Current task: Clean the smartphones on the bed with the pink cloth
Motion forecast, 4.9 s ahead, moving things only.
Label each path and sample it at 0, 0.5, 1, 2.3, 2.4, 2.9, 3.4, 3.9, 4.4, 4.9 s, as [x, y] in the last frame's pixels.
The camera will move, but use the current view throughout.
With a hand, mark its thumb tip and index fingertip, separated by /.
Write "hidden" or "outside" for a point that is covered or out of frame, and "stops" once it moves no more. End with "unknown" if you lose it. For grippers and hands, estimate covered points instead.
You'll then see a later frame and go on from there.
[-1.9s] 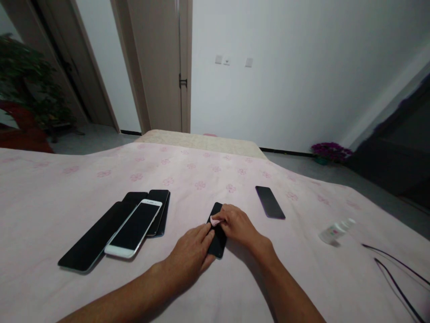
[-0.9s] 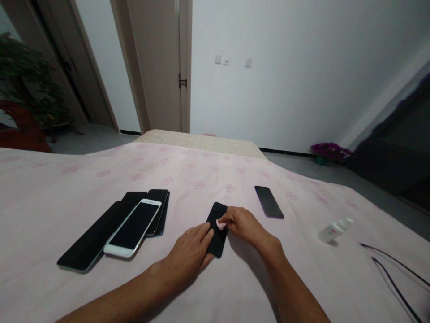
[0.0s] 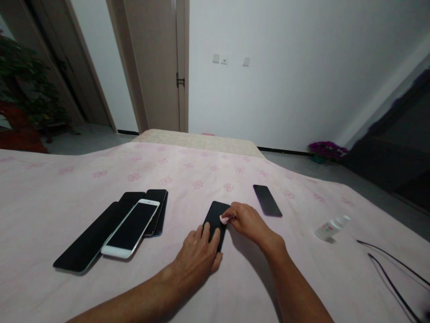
blue smartphone: [214, 227] [209, 215] [208, 212] [208, 215] [208, 216] stops
pink cloth: [224, 219] [214, 211] [207, 215] [217, 205] [215, 207] [223, 205] [219, 200] [220, 209] [208, 216] [212, 219]
left hand: [216, 251]/[218, 228] [197, 230]/[206, 216] [196, 224]/[201, 218] [196, 225]/[202, 218] [196, 225]/[202, 217] [196, 225]/[203, 217] [198, 226]/[205, 219] [201, 225]/[206, 214] [203, 235]/[206, 212] [202, 241]/[207, 217]
right hand: [232, 216]/[223, 217] [221, 211]/[211, 207] [216, 216]/[204, 210] [224, 209]/[215, 200] [223, 210]/[213, 201] [225, 204]/[220, 200] [223, 202]/[216, 195] [223, 210]/[218, 211] [213, 220]/[208, 217] [216, 221]/[211, 222]

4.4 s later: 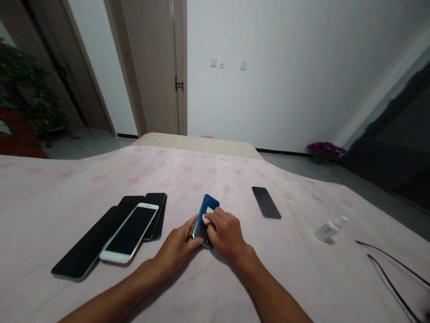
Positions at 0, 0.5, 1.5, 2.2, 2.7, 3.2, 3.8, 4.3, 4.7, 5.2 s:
blue smartphone: [205, 221] [207, 222] [208, 220] [209, 221] [209, 221] [209, 224] [203, 228] [207, 223] [209, 225] [209, 231]
pink cloth: [206, 219] [210, 222] [209, 226] [220, 227] [217, 228] [219, 228] [218, 228] [223, 219] [227, 213] [224, 213]
left hand: [202, 238]/[204, 215] [200, 245]/[206, 220] [200, 243]/[206, 230] [201, 242]/[204, 230] [194, 218]/[214, 212] [196, 226]/[221, 217] [191, 230]/[209, 214] [203, 232]/[204, 210] [202, 237]/[200, 219] [192, 254]/[200, 227]
right hand: [212, 223]/[206, 221] [215, 224]/[210, 225] [212, 229]/[208, 231] [223, 230]/[222, 235] [221, 231]/[215, 233] [223, 231]/[219, 234] [221, 229]/[220, 233] [225, 220]/[222, 221] [229, 213]/[225, 213] [227, 214]/[222, 213]

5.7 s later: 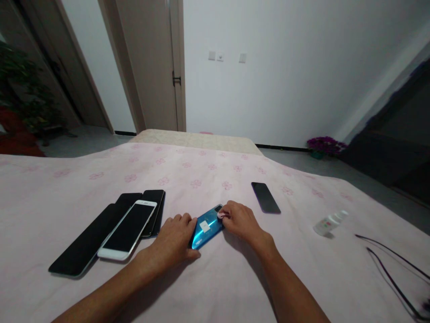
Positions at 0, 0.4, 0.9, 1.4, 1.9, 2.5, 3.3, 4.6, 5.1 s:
blue smartphone: [207, 226] [207, 226] [207, 220] [205, 211] [202, 212] [189, 204] [194, 213] [186, 218] [187, 221]
pink cloth: [222, 214] [223, 216] [234, 203] [232, 203] [227, 199] [229, 194] [223, 209] [225, 215] [216, 215]
left hand: [196, 251]/[198, 224] [196, 248]/[198, 227] [190, 233]/[198, 217] [190, 216]/[192, 217] [187, 219]/[192, 217] [179, 198]/[180, 198] [190, 210]/[189, 209] [189, 201]/[188, 205] [192, 208]/[190, 211]
right hand: [225, 215]/[221, 215] [225, 216]/[224, 220] [232, 203]/[232, 210] [230, 202]/[226, 204] [228, 198]/[223, 194] [232, 189]/[229, 197] [229, 199]/[221, 205] [220, 208]/[222, 210] [216, 209]/[215, 212]

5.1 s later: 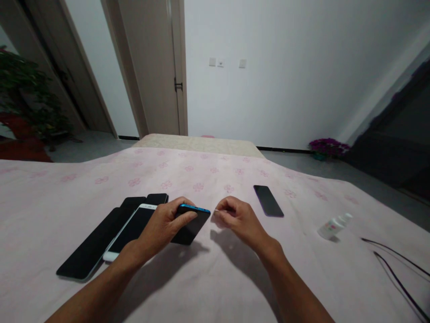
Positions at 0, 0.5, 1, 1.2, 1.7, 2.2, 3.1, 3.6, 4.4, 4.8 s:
blue smartphone: [191, 224] [198, 225] [202, 224] [202, 224] [204, 224] stops
pink cloth: [218, 218] [221, 219] [220, 218] [216, 222] [226, 215] [229, 217] [227, 219] [227, 218] [230, 220] [230, 221]
left hand: [195, 212]/[194, 215] [203, 217]/[202, 218] [205, 219]/[204, 221] [206, 221]/[206, 222] [207, 222]/[207, 223] [209, 223]/[209, 224] [211, 226]/[212, 227] stops
right hand: [219, 212]/[218, 215] [217, 208]/[217, 210] [219, 213]/[216, 217] [214, 213]/[213, 215] [222, 211]/[215, 213] [225, 215]/[219, 205] [226, 220]/[218, 211] [227, 219]/[219, 212] [227, 223]/[221, 216] [227, 224]/[220, 219]

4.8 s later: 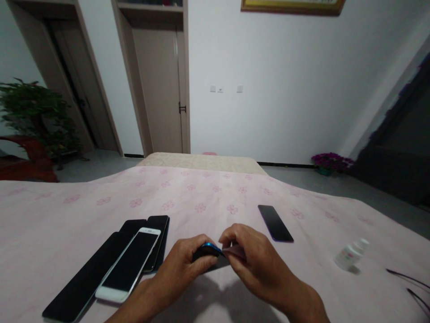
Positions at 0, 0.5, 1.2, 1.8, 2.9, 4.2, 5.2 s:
right hand: [232, 254]/[224, 249] [232, 254]/[225, 250] [231, 253]/[225, 249] [231, 251]/[226, 247] [230, 249]/[224, 246] [232, 257]/[226, 252] [231, 255]/[227, 258]

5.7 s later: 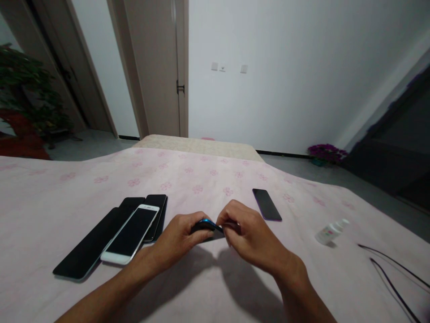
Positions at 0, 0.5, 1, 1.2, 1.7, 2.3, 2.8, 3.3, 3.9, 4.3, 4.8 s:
blue smartphone: [208, 229] [209, 230] [210, 231] [209, 231] [209, 233] [209, 232] [209, 233] [207, 221] [204, 227] [211, 236] [212, 237]
pink cloth: [231, 226] [233, 226] [233, 227] [234, 228] [232, 230] [230, 230] [229, 230] [240, 208] [231, 217] [224, 213] [215, 223]
left hand: [213, 233]/[212, 234] [214, 233]/[214, 234] [216, 235]/[216, 236] [216, 235]/[216, 236] [215, 236]/[215, 237] [215, 236]/[215, 237] [213, 237]/[214, 237] [208, 225]/[211, 220] [207, 235]/[215, 228] [205, 249]/[219, 242] [201, 248]/[215, 246]
right hand: [234, 228]/[222, 229] [230, 228]/[219, 218] [230, 230]/[219, 219] [231, 231]/[219, 220] [231, 232]/[218, 221] [229, 231]/[216, 220] [229, 231]/[217, 224] [237, 207]/[233, 207] [236, 201]/[235, 200] [227, 205]/[227, 200] [218, 215]/[218, 209]

